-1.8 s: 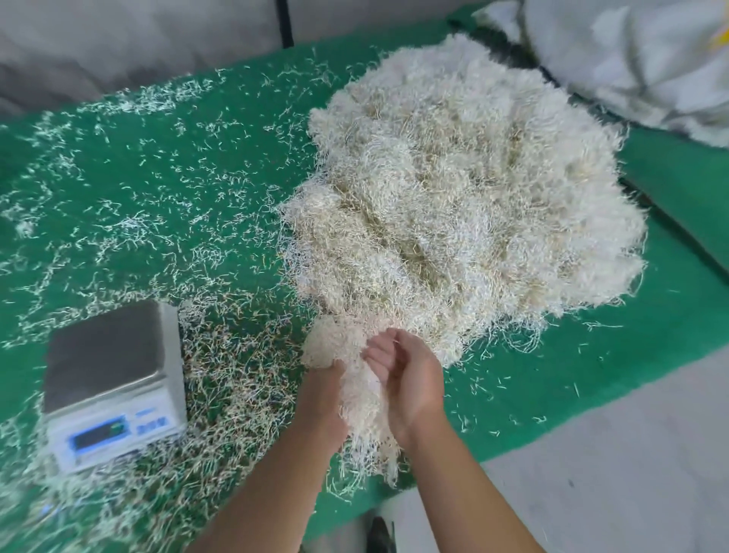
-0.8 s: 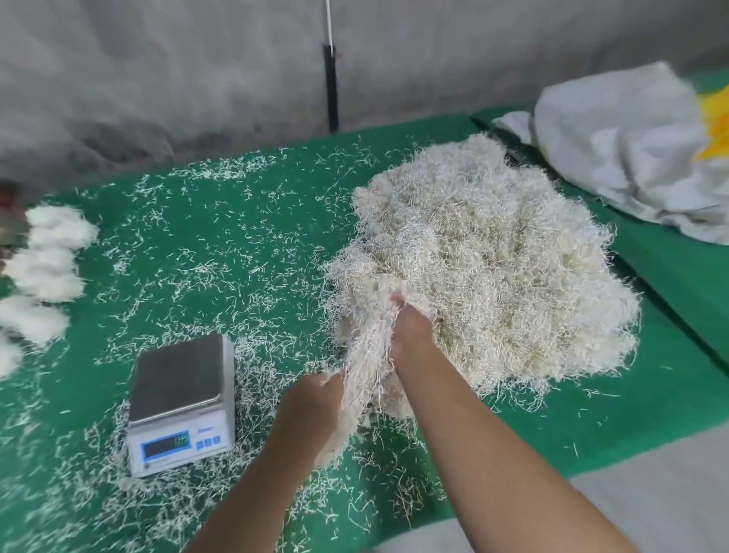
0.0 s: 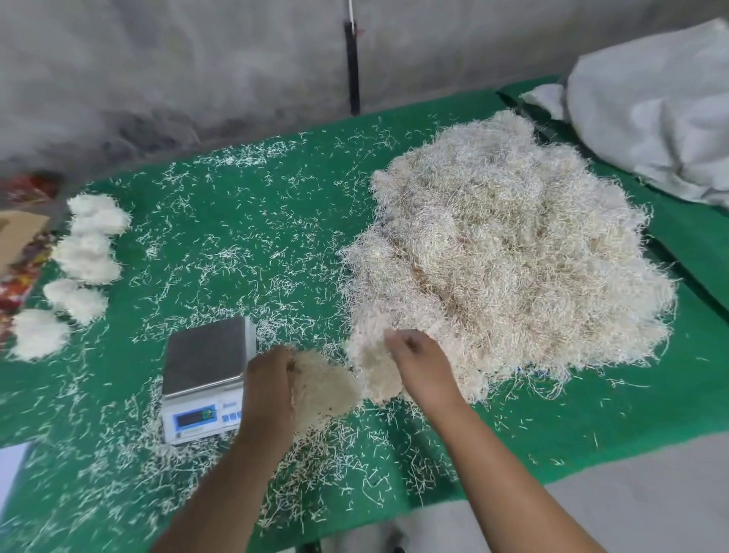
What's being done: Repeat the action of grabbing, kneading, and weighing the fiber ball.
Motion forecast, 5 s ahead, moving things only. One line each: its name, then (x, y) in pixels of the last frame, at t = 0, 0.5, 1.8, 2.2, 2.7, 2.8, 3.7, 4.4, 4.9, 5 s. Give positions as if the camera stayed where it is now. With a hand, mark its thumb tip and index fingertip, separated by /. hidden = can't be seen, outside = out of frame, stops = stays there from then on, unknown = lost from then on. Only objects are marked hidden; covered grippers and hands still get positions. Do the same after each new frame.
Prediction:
white fiber ball: (319, 391) (356, 406) (204, 433) (244, 391) (230, 371) (228, 369) (216, 351) stops
left hand: (284, 349)/(294, 358) (336, 376)/(342, 354) (222, 402)/(233, 418) (238, 359)/(259, 371) unknown
right hand: (385, 331)/(382, 349) (357, 376)/(319, 379) (192, 411)/(179, 412) (223, 401)/(224, 403) unknown

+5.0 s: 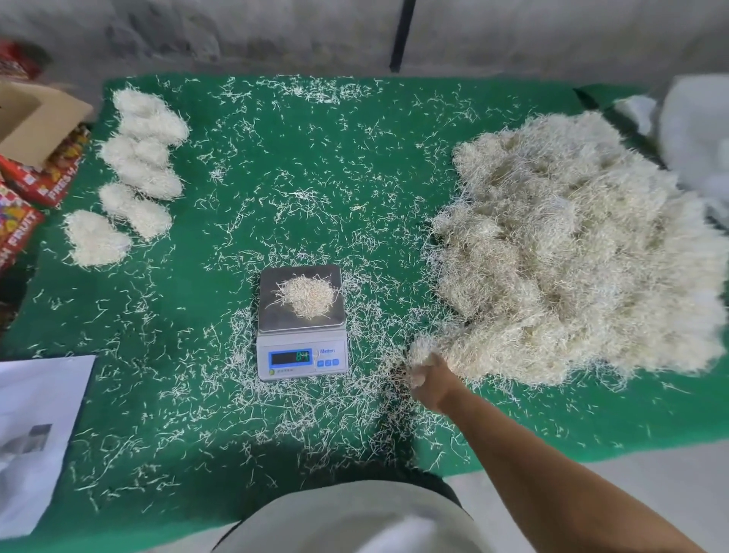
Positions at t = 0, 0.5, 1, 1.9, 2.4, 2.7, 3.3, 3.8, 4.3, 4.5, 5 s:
small tuft of white fibers: hidden hidden (399, 389) (274, 438) (308, 412) (378, 374) (354, 317) hidden hidden hidden hidden

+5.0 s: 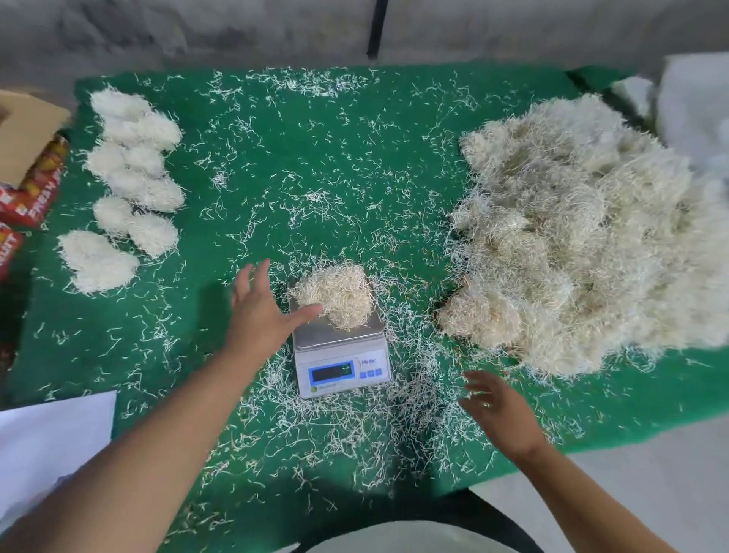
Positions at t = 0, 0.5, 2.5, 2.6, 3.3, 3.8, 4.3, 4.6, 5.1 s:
white fiber ball: (336, 294) (365, 317) (516, 303) (522, 294) (474, 288) (406, 301) (342, 306) (336, 305) (336, 305)
left hand: (321, 305)/(269, 260) (350, 327)/(369, 298) unknown
right hand: (461, 403)/(463, 378) (487, 446)/(487, 431) (529, 284)/(527, 309) (529, 273)/(543, 287) (505, 274)/(474, 296) (410, 291)/(435, 308) (359, 306)/(357, 299) (388, 296)/(385, 290) (424, 315)/(416, 313)

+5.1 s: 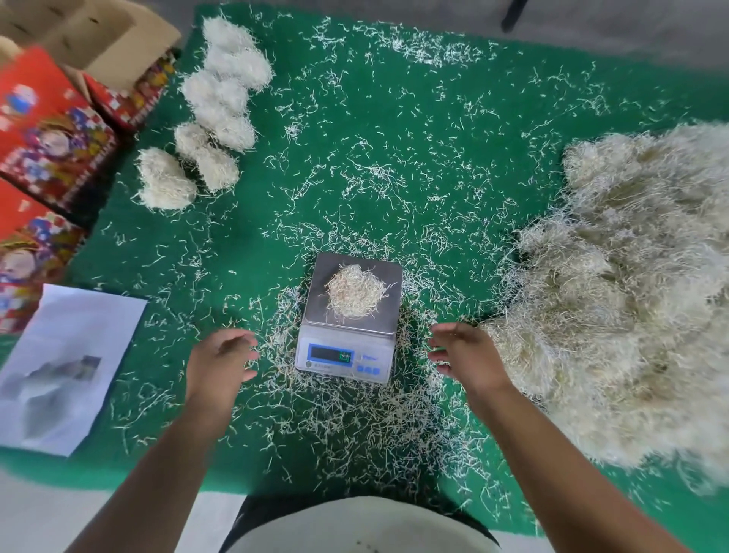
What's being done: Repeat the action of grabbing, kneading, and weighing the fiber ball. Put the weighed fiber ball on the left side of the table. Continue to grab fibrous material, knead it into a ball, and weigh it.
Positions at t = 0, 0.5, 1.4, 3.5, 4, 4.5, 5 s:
white fiber ball: (355, 291) (355, 291) hidden (255, 104) stops
white fiber ball: hidden hidden hidden hidden hidden (546, 429) (586, 420)
left hand: (244, 341)/(251, 334) (250, 356)/(254, 350) unknown
right hand: (437, 334)/(430, 329) (446, 348)/(440, 343) unknown

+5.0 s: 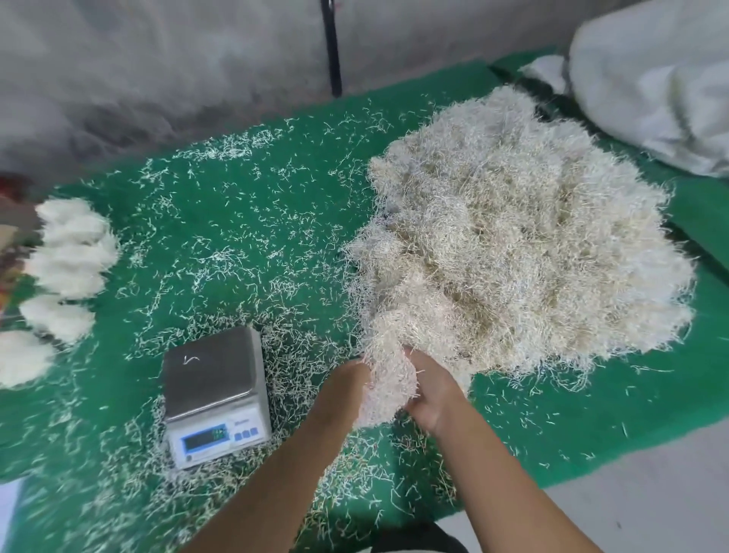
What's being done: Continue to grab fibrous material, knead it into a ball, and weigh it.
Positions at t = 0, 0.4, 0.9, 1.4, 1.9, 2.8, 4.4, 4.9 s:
white fiber ball: (387, 382) (359, 327) (364, 283) (303, 301) (235, 295) (218, 290) (349, 324) (322, 324)
left hand: (367, 370)/(376, 369) (359, 326)/(318, 315) (315, 273)/(284, 260) (282, 267)/(235, 236) (192, 259)/(194, 243) (179, 242)/(212, 239) (334, 352)/(337, 293) (302, 299)/(266, 261)
right hand: (388, 347)/(384, 352) (372, 304)/(378, 317) (439, 286)/(464, 280) (406, 308)/(435, 242) (430, 339)/(429, 359) (422, 355)/(427, 368) (343, 296)/(292, 312) unknown

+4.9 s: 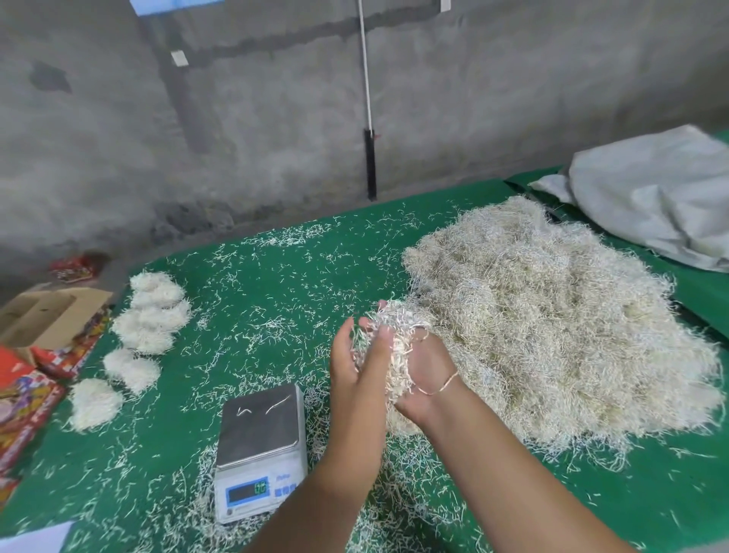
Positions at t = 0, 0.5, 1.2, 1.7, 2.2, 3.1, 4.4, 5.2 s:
white fiber ball: (393, 348) (362, 355) (394, 364) (381, 419) hidden hidden (255, 396) (255, 396)
left hand: (385, 325)/(354, 306) (339, 308)/(358, 338) (355, 360)/(379, 325) (370, 395)/(376, 390) unknown

